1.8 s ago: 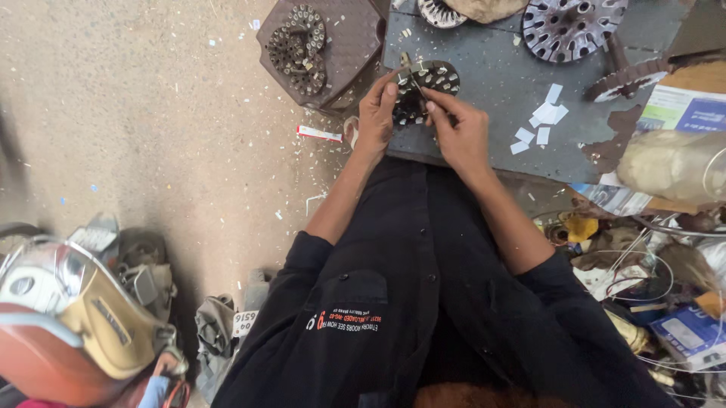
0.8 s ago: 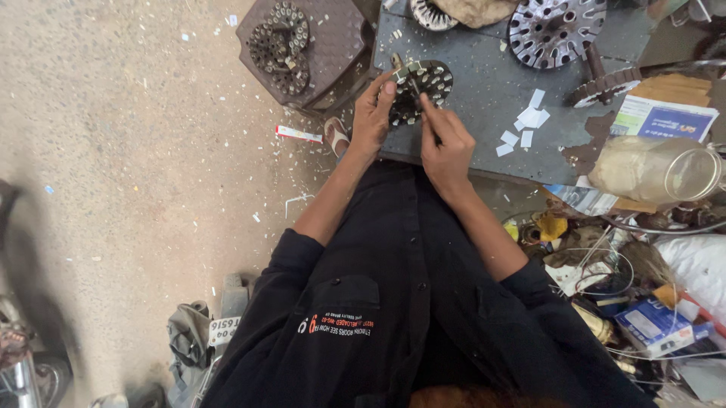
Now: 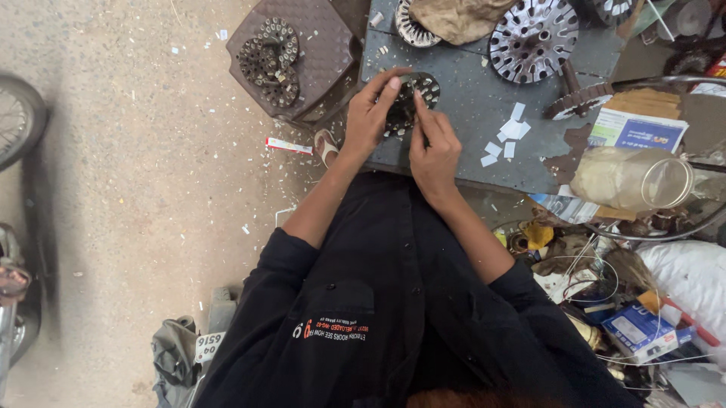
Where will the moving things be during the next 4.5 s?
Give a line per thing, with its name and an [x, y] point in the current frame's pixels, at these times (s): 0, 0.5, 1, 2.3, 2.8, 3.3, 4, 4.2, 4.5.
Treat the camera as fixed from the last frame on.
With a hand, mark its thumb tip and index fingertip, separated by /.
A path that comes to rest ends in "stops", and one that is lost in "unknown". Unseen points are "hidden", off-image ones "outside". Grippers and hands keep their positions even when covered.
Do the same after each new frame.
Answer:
left hand: [396, 81]/[407, 73] [389, 86]/[400, 74] [391, 88]/[400, 77] [389, 88]/[400, 74] [381, 92]/[397, 80] [379, 90]/[393, 77] [385, 93]/[398, 83] [389, 94]/[399, 80] [384, 98]/[395, 84]
right hand: [420, 120]/[419, 92] [417, 117]/[412, 92] [424, 114]/[425, 90] [436, 113]/[422, 95] [421, 121]/[417, 94] [419, 128]/[413, 98] [405, 120]/[407, 91] [414, 118]/[421, 80] [413, 115]/[411, 96]

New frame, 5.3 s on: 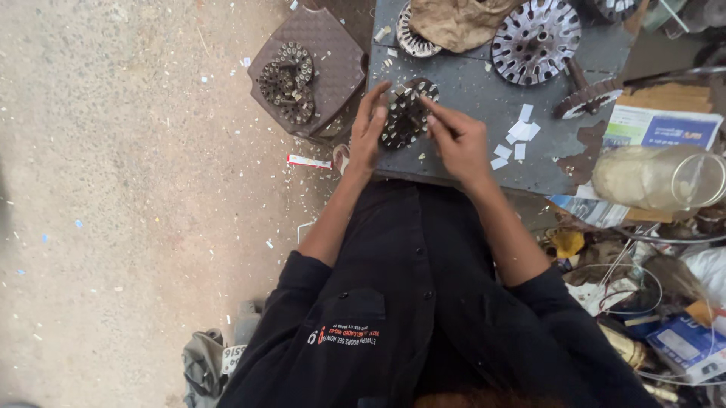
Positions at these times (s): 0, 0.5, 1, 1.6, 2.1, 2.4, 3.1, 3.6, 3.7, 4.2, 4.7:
dark slotted fan stator with shaft: [407, 113] [408, 113] [404, 111] [406, 108] [407, 111] [408, 114] [404, 136] [410, 138] [411, 137] [427, 119] [424, 124]
thin metal blade tool: [421, 99] [407, 101] [407, 101] [407, 101] hidden hidden hidden hidden hidden [436, 106] [427, 107]
left hand: [382, 108]/[385, 85] [389, 103]/[397, 87] [388, 101]/[395, 88] [389, 101]/[394, 88] [394, 99]/[395, 85] [392, 106]/[399, 90] [404, 102]/[411, 90] [411, 118]/[411, 100] [411, 118]/[411, 100] [421, 112]/[418, 95] [416, 117]/[416, 103]
right hand: [431, 120]/[425, 98] [415, 120]/[410, 97] [412, 120]/[407, 99] [415, 122]/[411, 101] [412, 121]/[404, 99] [412, 124]/[406, 104] [412, 149]/[406, 127] [425, 140]/[419, 119] [431, 136]/[424, 115] [455, 126]/[441, 108] [456, 115]/[436, 103]

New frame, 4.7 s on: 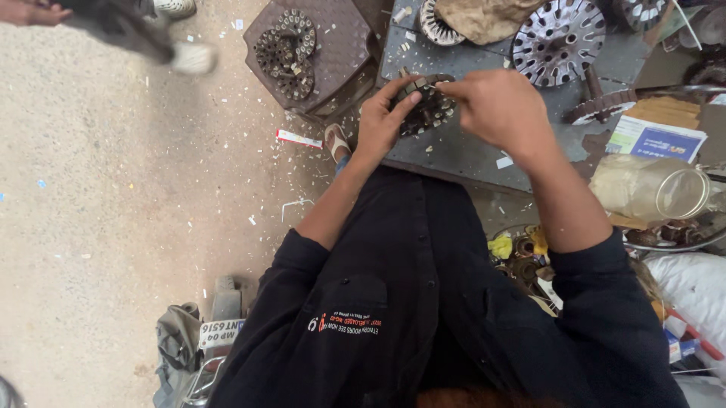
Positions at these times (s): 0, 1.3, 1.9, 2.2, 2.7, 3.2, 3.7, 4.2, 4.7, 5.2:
thin metal blade tool: [431, 86] [421, 105] [418, 102] [422, 105] [429, 111] [431, 98] [428, 97] [429, 107] [435, 103] [432, 99]
left hand: [417, 97]/[418, 81] [404, 97]/[412, 82] [403, 102]/[412, 88] [404, 99]/[409, 81] [395, 101]/[404, 79] [390, 98]/[405, 85] [392, 99]/[407, 82] [397, 102]/[410, 84] [401, 104]/[407, 83] [406, 107]/[402, 85]
right hand: [461, 98]/[441, 83] [420, 118]/[423, 101] [417, 113]/[426, 97] [422, 119]/[425, 101] [429, 125]/[431, 103] [435, 118]/[436, 94] [434, 128]/[429, 100] [438, 128]/[429, 104] [440, 132]/[440, 106] [454, 107]/[438, 93]

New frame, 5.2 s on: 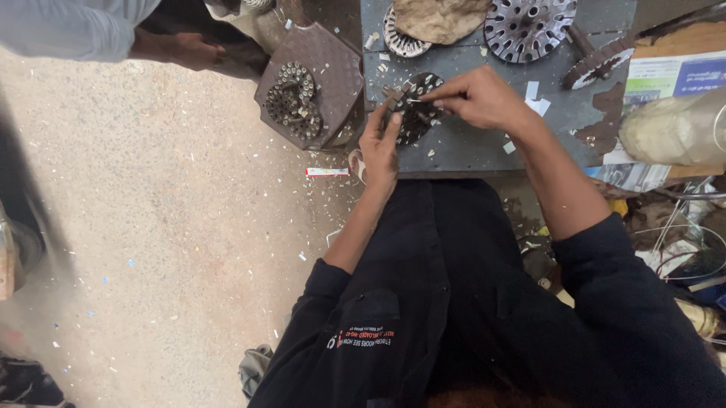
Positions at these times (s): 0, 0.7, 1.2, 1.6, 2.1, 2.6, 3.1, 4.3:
left hand: [398, 115]/[391, 97] [392, 121]/[388, 104] [402, 108]/[392, 95] [402, 104]/[391, 92] [400, 107]/[397, 84] [401, 104]/[402, 83] stops
right hand: [440, 103]/[421, 94] [441, 116]/[420, 103] [431, 112]/[420, 98] [421, 109]/[420, 108] [431, 118]/[423, 98] [421, 127]/[408, 99] [428, 126]/[419, 103] [431, 119]/[425, 96]

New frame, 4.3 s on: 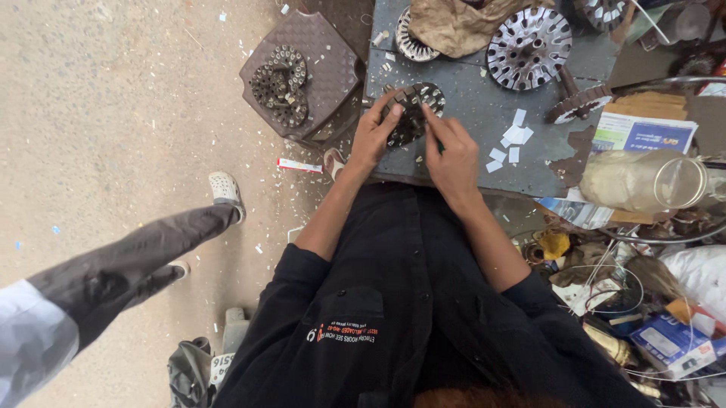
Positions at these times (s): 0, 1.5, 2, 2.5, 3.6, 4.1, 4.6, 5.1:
dark slotted fan stator with shaft: [412, 114] [414, 111] [416, 114] [412, 113] [409, 109] [399, 115] [395, 110] [395, 108]
thin metal blade tool: [422, 104] [417, 100] [427, 104] [422, 104] [418, 101] [412, 118] stops
left hand: [398, 108]/[402, 93] [402, 101]/[405, 83] [407, 108]/[408, 88] [404, 108]/[404, 86] [398, 104]/[391, 92] [394, 107]/[389, 99] [395, 101]/[368, 77] [398, 97]/[377, 73]
right hand: [429, 129]/[426, 106] [424, 129]/[418, 99] [439, 122]/[433, 99] [429, 132]/[424, 103] [432, 128]/[424, 106] [432, 126]/[418, 110] [420, 133]/[413, 113] [419, 133]/[411, 114]

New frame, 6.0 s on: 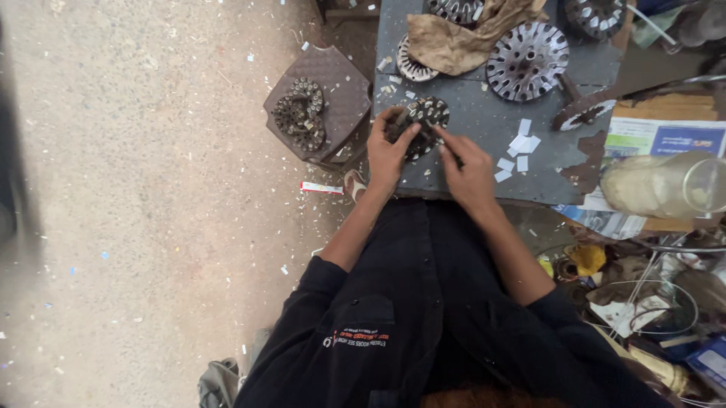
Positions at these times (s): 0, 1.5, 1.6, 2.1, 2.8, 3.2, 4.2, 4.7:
dark slotted fan stator with shaft: [419, 127] [429, 137] stops
left hand: [419, 128]/[405, 112] [402, 122]/[406, 107] [403, 123]/[413, 108] [414, 125]/[418, 117] [415, 120]/[421, 113] [414, 119]/[419, 114] [410, 124]/[407, 110] [409, 124]/[411, 112]

